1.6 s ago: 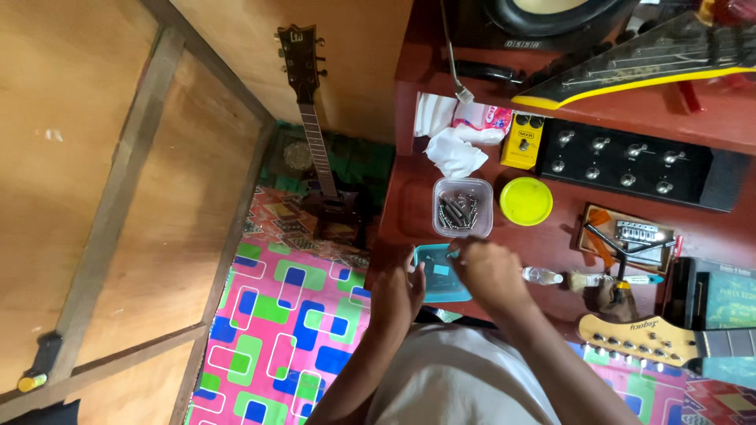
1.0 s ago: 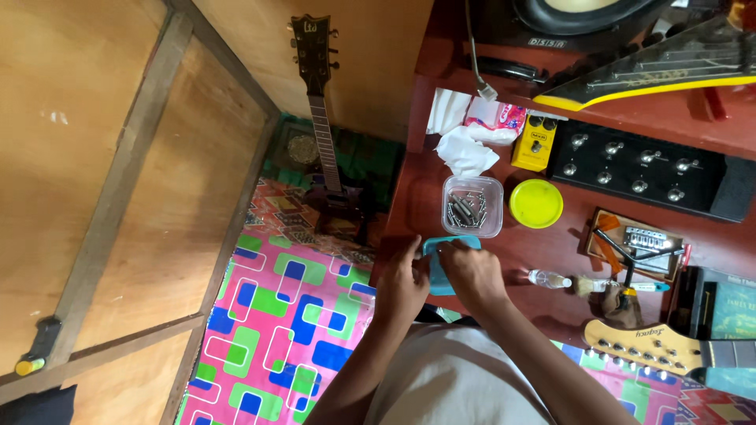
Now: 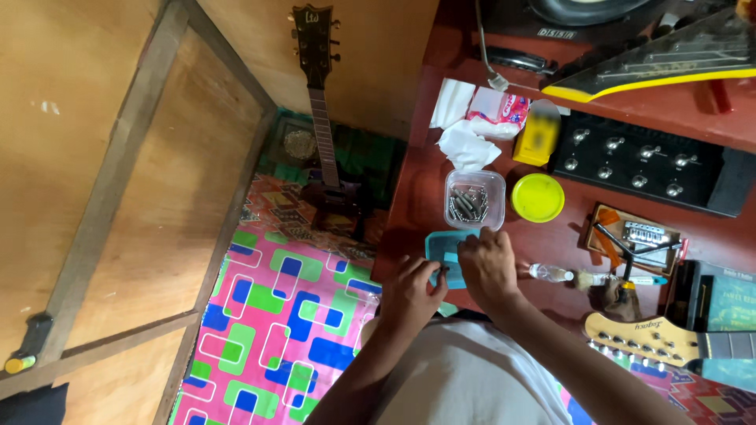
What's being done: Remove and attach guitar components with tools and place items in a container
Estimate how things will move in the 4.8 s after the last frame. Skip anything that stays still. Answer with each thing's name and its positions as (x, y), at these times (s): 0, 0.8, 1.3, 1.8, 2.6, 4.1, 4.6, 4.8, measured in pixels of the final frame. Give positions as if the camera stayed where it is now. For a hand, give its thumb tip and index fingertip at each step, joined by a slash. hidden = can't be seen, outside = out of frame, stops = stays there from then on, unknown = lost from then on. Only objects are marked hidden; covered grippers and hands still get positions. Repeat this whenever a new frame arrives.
chrome tuning peg: (443, 270) hidden hidden (470, 270) (534, 305) (491, 263) (471, 255) (463, 252)
left hand: (442, 274)/(438, 268) (441, 269)/(438, 262) (442, 271)/(440, 261) (468, 277)/(466, 267) (530, 307)/(529, 302) (483, 273)/(490, 264) (431, 265)/(428, 263) (435, 265)/(428, 255)
right hand: (470, 253)/(468, 255) (461, 256)/(457, 262) (472, 256)/(463, 260) (489, 260)/(478, 260) (533, 316)/(548, 314) (494, 272)/(494, 262) (446, 244)/(443, 251) (453, 250)/(450, 251)

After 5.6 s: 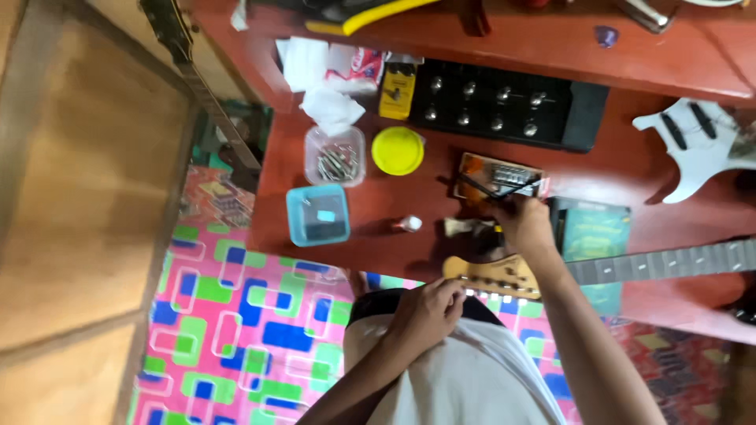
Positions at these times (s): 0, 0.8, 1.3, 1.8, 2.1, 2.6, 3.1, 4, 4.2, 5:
black Y-shaped socket wrench: (496, 198) (584, 309) (580, 322) (578, 318) (563, 310) (581, 317) (550, 296) hidden hidden (496, 239)
left hand: (459, 298)/(459, 296) (529, 262)/(539, 249) (519, 255)/(524, 293) (619, 383)/(603, 384) (582, 253)/(536, 227) (522, 254)/(551, 265) (563, 276)/(538, 249) (526, 304)/(518, 297) (523, 294)/(526, 287) (520, 253)/(494, 256)
right hand: (492, 208)/(502, 205) (546, 304)/(543, 293) (613, 331)/(580, 291) (539, 269)/(540, 282) (526, 292)/(549, 303) (593, 309)/(587, 309) (539, 305)/(532, 295) (556, 312)/(552, 314) (569, 329)/(541, 322) (519, 291)/(527, 290)

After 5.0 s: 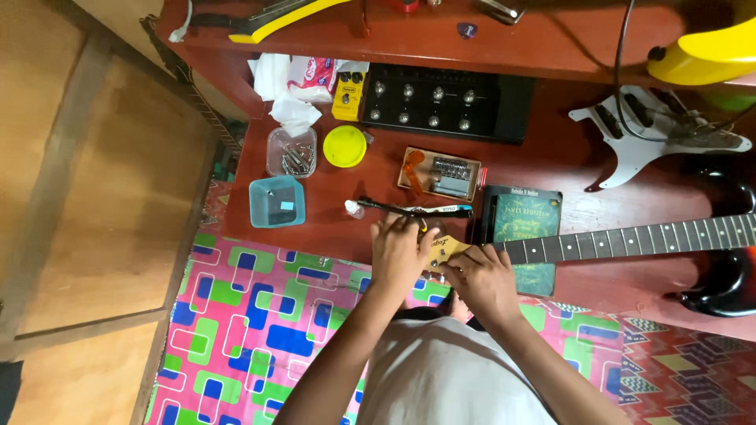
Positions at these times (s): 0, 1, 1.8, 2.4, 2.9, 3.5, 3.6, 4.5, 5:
black Y-shaped socket wrench: (409, 214) (432, 185) stops
left hand: (437, 229)/(419, 234) (434, 221)/(425, 216) (408, 264)/(409, 270) (440, 278)/(440, 275) (442, 273)/(443, 276) (440, 275)/(438, 279) (442, 274)/(439, 279) (441, 289)/(432, 291) (437, 277)/(437, 274)

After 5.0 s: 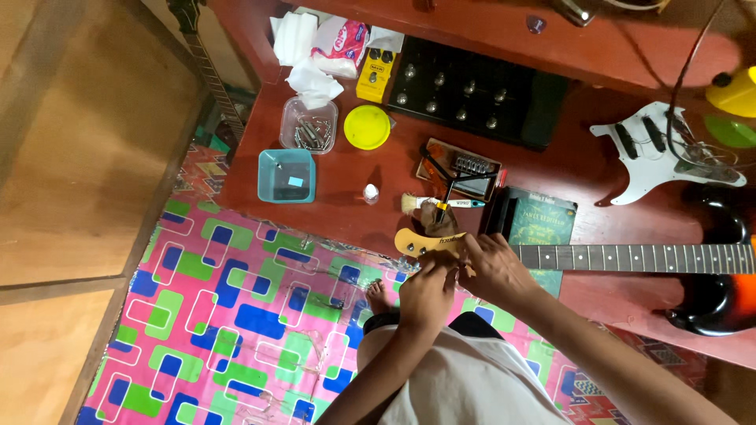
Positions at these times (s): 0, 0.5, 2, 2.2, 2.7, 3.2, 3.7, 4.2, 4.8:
chrome tuning peg: (458, 267) (456, 267) (473, 276) (482, 271) (500, 263) (417, 224) (277, 175) stops
left hand: (453, 274)/(453, 270) (457, 273)/(452, 276) (463, 276)/(465, 271) (474, 276)/(476, 271) (493, 269)/(490, 268) (416, 234)/(414, 225) (271, 176)/(277, 179) (234, 160)/(238, 165) (238, 205)/(235, 202)
right hand: (462, 271)/(464, 259) (472, 264)/(472, 263) (475, 278)/(489, 268) (488, 276)/(507, 269) (507, 274)/(533, 272) (420, 235)/(425, 230) (282, 183)/(280, 170) (281, 179)/(282, 177) (384, 151)/(394, 140)

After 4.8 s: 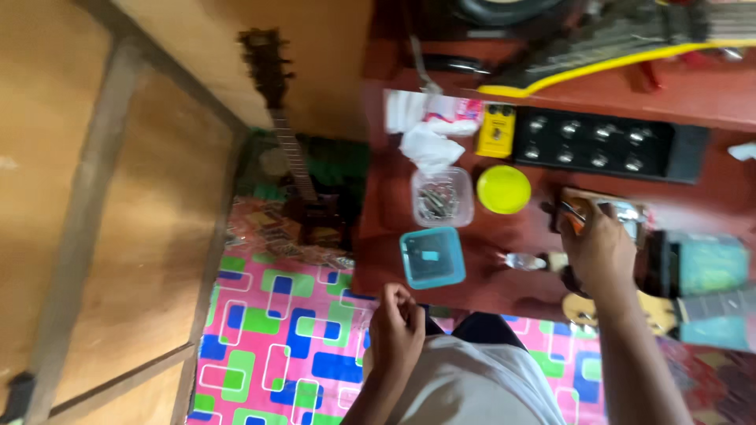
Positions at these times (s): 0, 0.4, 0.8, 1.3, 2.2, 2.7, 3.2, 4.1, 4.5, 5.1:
black Y-shaped socket wrench: (587, 222) (599, 223) (582, 225) (648, 254) (656, 332) (646, 333) (650, 313) (645, 326) (619, 313) (634, 320)
left hand: (415, 303)/(410, 299) (519, 343)/(521, 336) (605, 334)/(593, 329) (644, 315)/(625, 307) (672, 298)/(670, 340) (657, 321)/(651, 360) outside (645, 322)/(667, 348) outside (646, 300)/(656, 292)
right hand: (558, 220)/(561, 204) (586, 227)/(602, 207) (588, 227)/(595, 193) (732, 296)/(727, 282) (722, 355)/(687, 344) (735, 357)/(720, 353) (682, 302)/(669, 306) (727, 322)/(729, 341) (637, 337)/(634, 303) (726, 344)/(710, 336)

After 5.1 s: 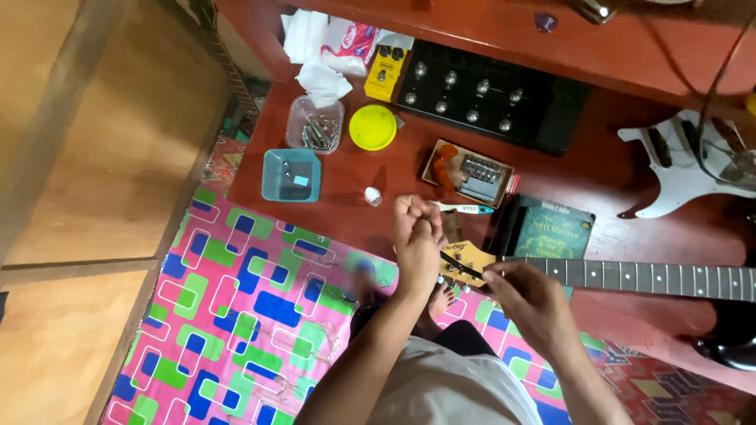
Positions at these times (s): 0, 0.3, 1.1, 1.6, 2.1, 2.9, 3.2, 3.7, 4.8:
black Y-shaped socket wrench: (458, 264) (475, 260) (451, 269) (444, 257) (453, 189) (459, 180) (471, 181) (478, 187) (466, 189)
left hand: (427, 224)/(422, 210) (456, 297)/(456, 269) (450, 273)/(449, 267) (462, 262)/(452, 254) (453, 229)/(439, 226) (454, 222)/(445, 213) (456, 220)/(444, 208) (453, 218)/(440, 216) (442, 284)/(444, 291)
right hand: (487, 277)/(489, 275) (473, 231)/(479, 255) (490, 304)/(466, 292) (448, 279)/(458, 275) (446, 265)/(459, 264) (448, 270)/(461, 270) (447, 274)/(460, 265) (445, 272)/(459, 268) (440, 266)/(456, 259)

